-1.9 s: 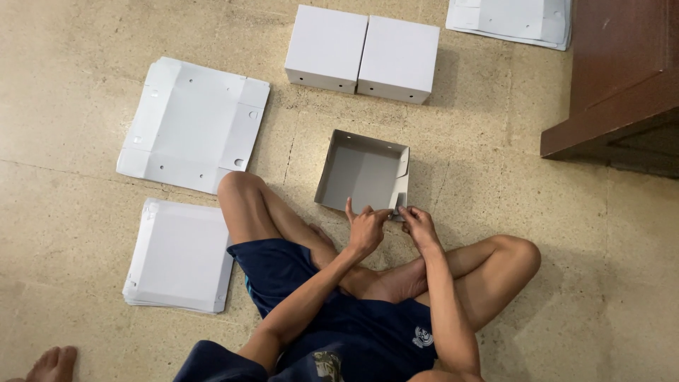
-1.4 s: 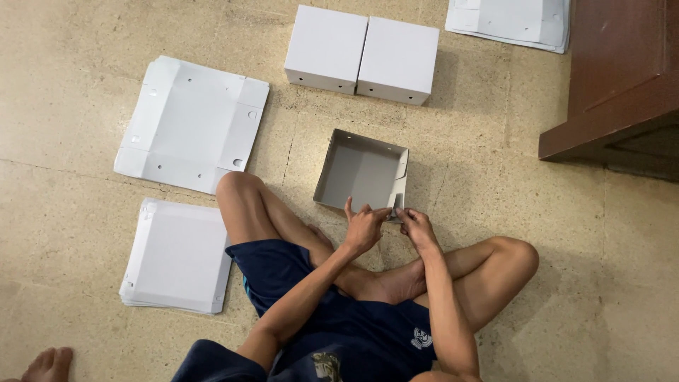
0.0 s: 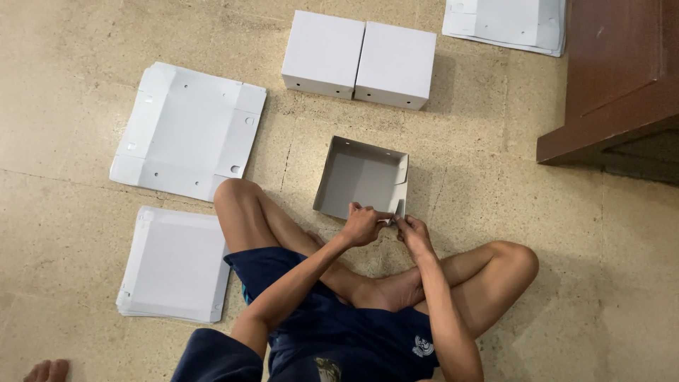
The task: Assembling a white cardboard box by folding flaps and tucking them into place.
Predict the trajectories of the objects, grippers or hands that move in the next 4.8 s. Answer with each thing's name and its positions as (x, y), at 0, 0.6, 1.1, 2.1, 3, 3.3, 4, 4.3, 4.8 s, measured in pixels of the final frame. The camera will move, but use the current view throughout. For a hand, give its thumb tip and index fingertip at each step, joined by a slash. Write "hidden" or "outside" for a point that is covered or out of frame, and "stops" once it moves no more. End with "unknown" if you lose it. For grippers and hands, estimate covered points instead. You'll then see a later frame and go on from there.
left hand: (386, 223)/(390, 218) (388, 220)/(391, 217) (391, 220)/(389, 212) (389, 224)/(391, 219) (321, 213)/(315, 217) (324, 214)/(317, 218) (321, 215)/(317, 220) (321, 213)/(318, 219) (329, 209)/(316, 217)
right hand: (397, 217)/(396, 226) (393, 218)/(390, 227) (396, 218)/(395, 225) (397, 221)/(397, 227) (394, 225)/(402, 236) (394, 230)/(406, 234) (396, 228)/(403, 239) (396, 227)/(402, 239) (394, 225)/(406, 232)

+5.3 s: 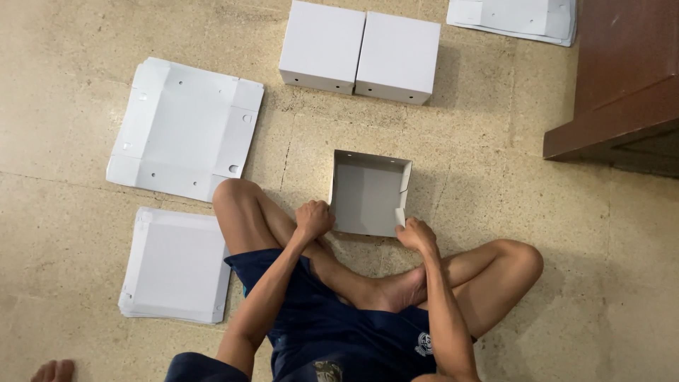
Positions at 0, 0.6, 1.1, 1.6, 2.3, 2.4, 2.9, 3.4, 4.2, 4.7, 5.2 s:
left hand: (326, 212)/(321, 219) (322, 208)/(321, 219) (339, 195)/(318, 196) (337, 160)/(338, 161) (336, 160)/(340, 162) (335, 160)/(340, 163) (337, 162)/(340, 163) (339, 150)/(349, 140) (345, 150)/(351, 141) (348, 152)/(350, 141) (335, 198)/(322, 195)
right hand: (398, 229)/(407, 232) (400, 226)/(410, 230) (395, 216)/(409, 221) (408, 162)/(409, 165) (406, 165)/(405, 168) (406, 167)/(405, 169) (400, 171)/(404, 171) (411, 160)/(404, 148) (409, 163)/(401, 150) (409, 164)/(402, 149) (408, 197)/(432, 184)

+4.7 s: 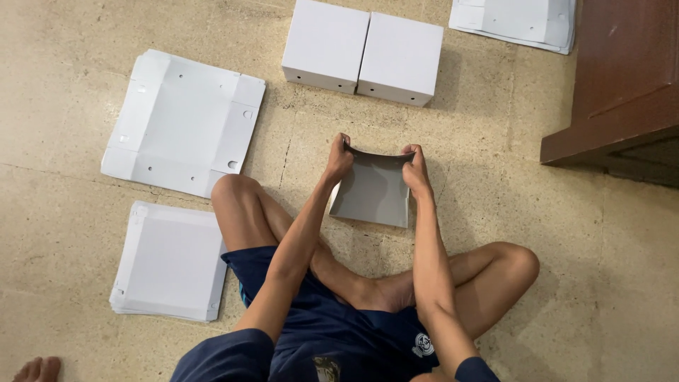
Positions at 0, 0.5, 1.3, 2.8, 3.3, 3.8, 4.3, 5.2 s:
open white cardboard box with gray interior: (372, 188) (374, 192) (366, 193) (370, 186) (373, 187) (357, 181) (372, 200) (373, 197)
left hand: (346, 153)/(349, 142) (333, 200)/(320, 196) (323, 221)/(316, 224) (337, 226)/(330, 206) (336, 222)/(330, 204) (330, 204)/(298, 192) (335, 213)/(329, 192) (330, 220)/(324, 223)
right hand: (408, 167)/(401, 152) (406, 200)/(430, 187) (397, 229)/(406, 235) (401, 229)/(403, 227) (398, 230)/(400, 232) (386, 236)/(383, 234) (396, 232)/(419, 206) (404, 226)/(405, 237)

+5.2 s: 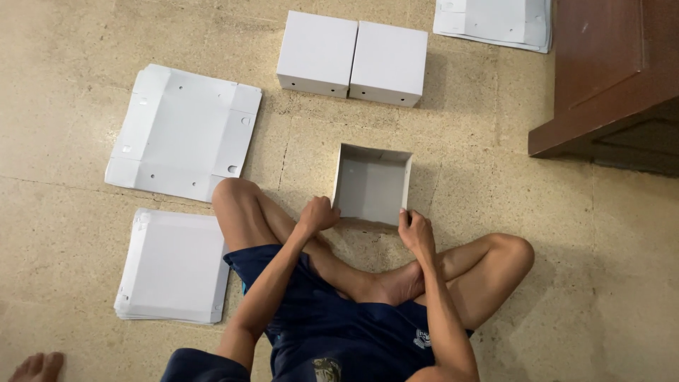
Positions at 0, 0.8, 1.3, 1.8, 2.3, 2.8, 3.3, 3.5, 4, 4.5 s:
open white cardboard box with gray interior: (372, 186) (370, 193) (373, 191) (372, 190) (371, 191) (374, 185) (370, 190) (368, 191) (369, 204) (369, 188)
left hand: (332, 210)/(326, 214) (330, 216)/(326, 224) (339, 225)/(337, 224) (335, 222)/(336, 226) (333, 222)/(336, 230) (336, 211)/(327, 188) (343, 218)/(332, 207) (333, 215)/(327, 203) (327, 225)/(321, 229) (336, 200)/(321, 206)
right hand: (403, 212)/(404, 223) (401, 223)/(410, 227) (396, 237)/(394, 228) (394, 234)/(391, 231) (394, 228)/(392, 238) (374, 241)/(371, 218) (414, 203)/(419, 207) (407, 214)/(417, 222) (402, 237)/(411, 241) (401, 208)/(409, 223)

